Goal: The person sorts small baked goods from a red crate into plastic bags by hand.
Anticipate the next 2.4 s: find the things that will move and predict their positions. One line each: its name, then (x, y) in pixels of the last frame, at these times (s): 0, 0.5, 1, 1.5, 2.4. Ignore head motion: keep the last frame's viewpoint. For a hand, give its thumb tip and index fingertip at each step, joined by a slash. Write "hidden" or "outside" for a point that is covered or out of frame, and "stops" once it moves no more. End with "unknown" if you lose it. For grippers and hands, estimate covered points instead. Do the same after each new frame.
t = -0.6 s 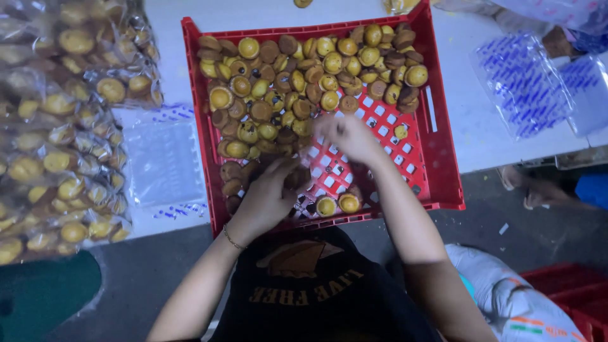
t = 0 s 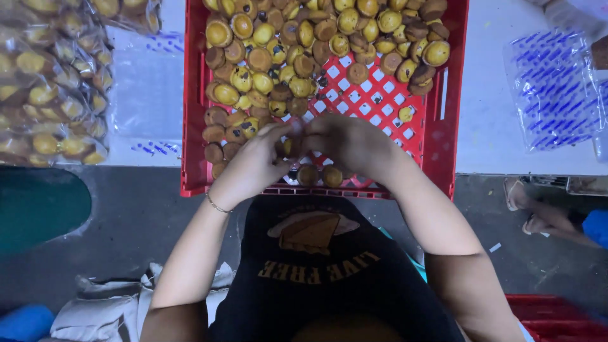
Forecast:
clear plastic bag of small cakes: (288, 144) (289, 147) (279, 143) (280, 142) (232, 114)
small round yellow cake: hidden (328, 145) (318, 110) stops
left hand: (286, 165)/(297, 127) (267, 167)/(292, 125) (261, 159)/(286, 123) (265, 164)/(294, 130) (227, 134)/(244, 90)
right hand: (322, 165)/(308, 151) (348, 167)/(346, 157) (332, 186)/(332, 170) (323, 150)/(315, 141) (243, 134)/(244, 123)

